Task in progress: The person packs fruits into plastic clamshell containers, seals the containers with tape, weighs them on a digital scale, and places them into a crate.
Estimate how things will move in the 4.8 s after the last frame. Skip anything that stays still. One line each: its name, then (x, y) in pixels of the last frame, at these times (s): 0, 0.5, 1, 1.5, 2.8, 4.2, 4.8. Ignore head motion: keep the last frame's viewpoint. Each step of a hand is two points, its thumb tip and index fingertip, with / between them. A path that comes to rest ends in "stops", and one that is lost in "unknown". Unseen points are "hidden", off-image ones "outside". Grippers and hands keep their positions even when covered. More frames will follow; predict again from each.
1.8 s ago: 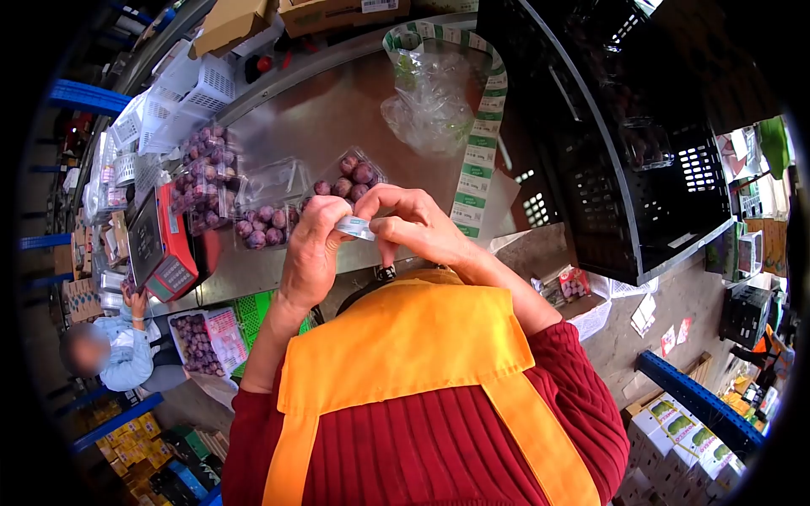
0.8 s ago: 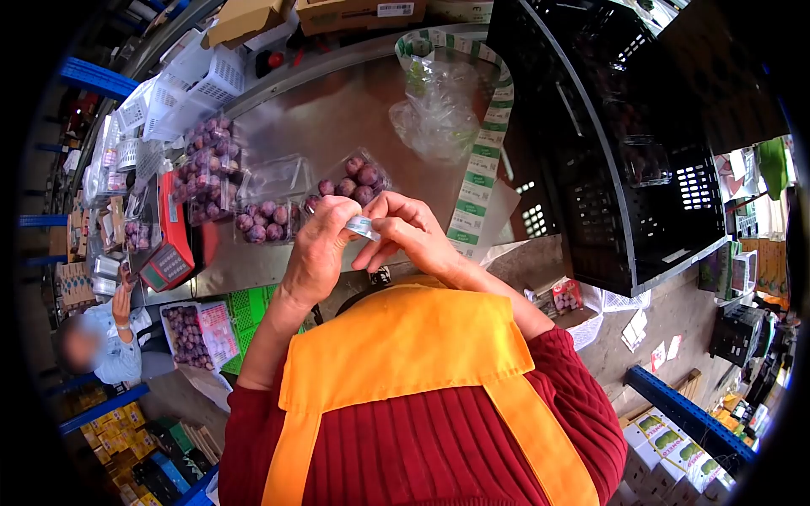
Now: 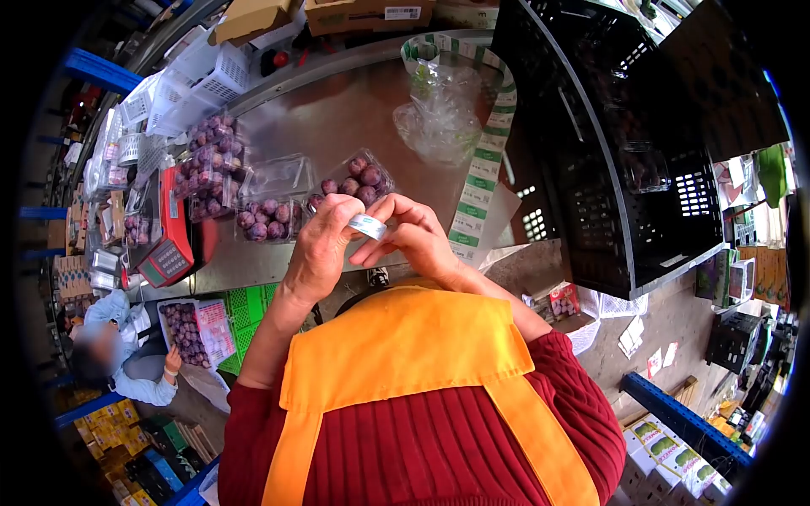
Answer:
small roll of clear tape: (367, 226) (368, 234) (371, 232) (370, 233) (372, 231) (374, 234) (373, 242)
right hand: (380, 231)/(371, 224) (376, 229)/(375, 235) (381, 230)/(377, 232) (375, 233)/(374, 233) (375, 240)/(374, 230) (379, 239)/(377, 233) (382, 246)/(378, 241)

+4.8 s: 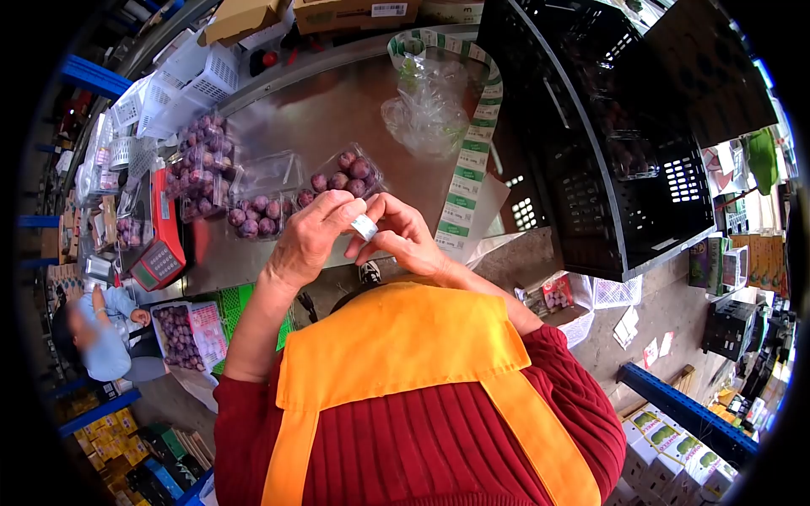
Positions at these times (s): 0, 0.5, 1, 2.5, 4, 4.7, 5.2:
small roll of clear tape: (363, 228) (365, 225) (354, 193) (354, 215) (373, 204) (381, 196) (368, 193)
closed clear clamshell of plums: (340, 180) (340, 180) (340, 180) (340, 180) (339, 186) (332, 183) (299, 229)
left hand: (347, 224)/(362, 205) (350, 220)/(362, 203) (338, 204)/(336, 182) (334, 212)/(328, 205) (334, 158)/(333, 151) (307, 184)/(327, 161) (285, 214)/(340, 205)
right hand: (372, 232)/(368, 227) (375, 228)/(369, 225) (357, 218)/(365, 202) (351, 231)/(360, 207) (364, 196)/(375, 198) (368, 186)/(372, 189) (344, 209)/(342, 168)

